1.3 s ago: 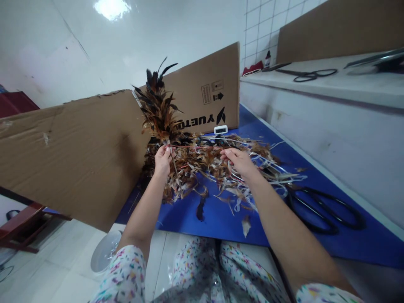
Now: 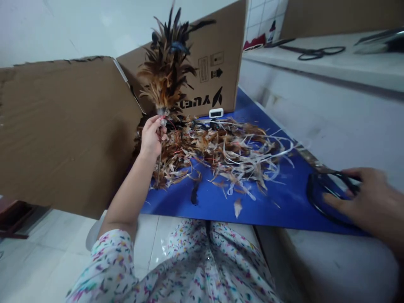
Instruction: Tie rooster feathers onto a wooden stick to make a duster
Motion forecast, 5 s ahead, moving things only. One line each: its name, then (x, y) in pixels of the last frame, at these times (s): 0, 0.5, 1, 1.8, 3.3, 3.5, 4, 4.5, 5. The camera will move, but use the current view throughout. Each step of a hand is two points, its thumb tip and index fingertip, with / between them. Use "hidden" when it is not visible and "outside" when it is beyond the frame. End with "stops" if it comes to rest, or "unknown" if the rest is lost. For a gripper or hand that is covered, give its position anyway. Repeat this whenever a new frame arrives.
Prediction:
feather duster on wooden stick: (164, 82) (153, 92) (158, 94) (157, 93) (163, 100) (163, 100) (165, 104) (166, 107) (168, 110)
large black-handled scissors: hidden hidden (318, 190) (200, 173) (200, 173) stops
thin red string: (177, 135) (171, 129) (177, 139) (180, 150) hidden hidden (183, 164) (185, 168) (187, 172)
left hand: (162, 119)/(159, 119) (157, 120)/(156, 125) (164, 121)/(165, 128) (168, 129)/(165, 134) (172, 133)/(170, 138) (172, 133)/(171, 138) (174, 135)/(173, 141) stops

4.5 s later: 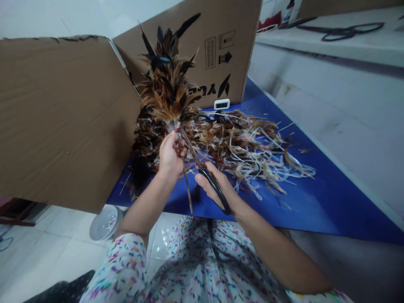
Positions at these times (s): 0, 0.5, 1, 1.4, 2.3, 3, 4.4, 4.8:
feather duster on wooden stick: (169, 95) (171, 98) (174, 99) (178, 99) (183, 100) (174, 89) (240, 21) (268, 2)
large black-handled scissors: (205, 173) (205, 174) (205, 174) (206, 172) (208, 172) (259, 180) stops
thin red string: (188, 164) (191, 168) (191, 168) (192, 168) hidden (189, 192) stops
left hand: (176, 128)/(177, 135) (178, 129)/(179, 135) (179, 131)/(180, 136) (181, 132)/(181, 136) (183, 135)/(184, 139) (177, 126)/(176, 131) (202, 147)/(206, 145) (193, 152)/(198, 152)

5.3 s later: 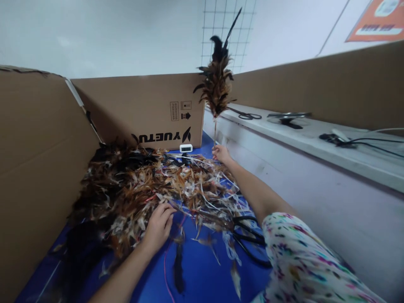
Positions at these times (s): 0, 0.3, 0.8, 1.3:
feather duster on wooden stick: (217, 88) (227, 91) (203, 97) (145, 159)
left hand: (171, 215)/(177, 212) (171, 215)/(177, 212) (169, 212)/(174, 208) (148, 187)/(162, 186)
right hand: (210, 152)/(210, 151) (206, 146)/(208, 145) (193, 178)/(192, 170) (179, 283)/(171, 264)

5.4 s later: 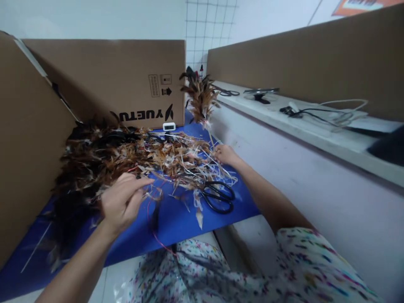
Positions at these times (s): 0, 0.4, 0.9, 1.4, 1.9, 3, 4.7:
feather duster on wooden stick: (201, 101) (202, 121) (201, 114) (197, 121) (200, 125) stops
large black-handled scissors: (207, 190) (207, 190) (207, 190) (207, 190) (207, 190) (207, 191) (251, 204)
tangle of white strings: (203, 167) (203, 167) (203, 167) (203, 167) (203, 167) (203, 167) (204, 154)
right hand: (214, 155)/(213, 157) (220, 149)/(222, 147) (221, 143)/(222, 143) (220, 145)/(218, 146) (224, 150)/(221, 148) (217, 198)/(213, 192) (254, 208)/(249, 198)

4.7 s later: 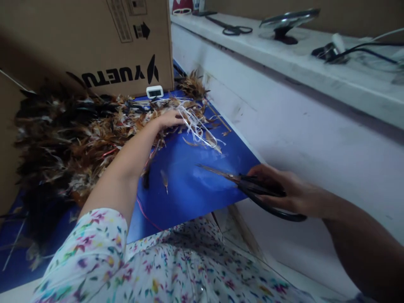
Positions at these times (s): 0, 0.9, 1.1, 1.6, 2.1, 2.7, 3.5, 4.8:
large black-handled scissors: (249, 185) (225, 168) (219, 170) (226, 171) stops
thin red string: (143, 211) (143, 211) (140, 190) (141, 187) (142, 184) stops
bundle of brown feathers: hidden hidden hidden hidden (80, 166) (80, 166) (86, 162) (106, 138)
bunch of black feathers: (41, 221) (41, 221) (41, 221) (41, 221) (41, 220) outside outside outside
left hand: (187, 123)/(186, 122) (148, 257)/(162, 228) (152, 236)/(166, 208) (160, 191)/(170, 183) (48, 239)/(25, 239) outside (77, 181)/(75, 176) (119, 156)/(116, 157)
right hand: (254, 193)/(248, 179) (231, 177)/(228, 171) (216, 181)/(213, 176) (160, 167)/(156, 168) (163, 165)/(160, 166) (164, 166)/(162, 168) (164, 166)/(162, 168) (128, 148)/(126, 149)

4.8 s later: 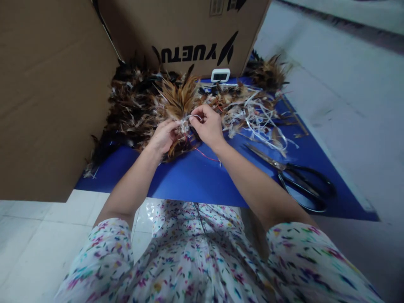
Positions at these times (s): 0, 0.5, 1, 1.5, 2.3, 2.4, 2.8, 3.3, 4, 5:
bundle of brown feathers: (179, 103) (182, 108) (173, 112) (147, 110) (129, 106) (130, 104) (131, 108) (132, 110) (137, 118) (137, 118)
white binding string: (186, 122) (185, 127) (184, 130) (183, 119) (184, 108) (184, 107) (187, 107) (188, 104) (207, 103) (266, 120)
left hand: (183, 123)/(179, 124) (185, 124)/(183, 124) (181, 117)/(181, 122) (155, 108)/(158, 113) (133, 119)/(123, 109) (135, 117)/(122, 105) (131, 113)/(128, 112) (136, 114)/(121, 99) (185, 127)/(189, 128) (182, 133)/(183, 130)
right hand: (191, 118)/(189, 118) (191, 125)/(188, 125) (190, 127)/(191, 129) (197, 122)/(198, 123) (214, 105)/(214, 112) (213, 104)/(214, 111) (213, 105)/(213, 113) (212, 97)/(214, 107) (236, 77)/(228, 88) (280, 121)/(274, 117)

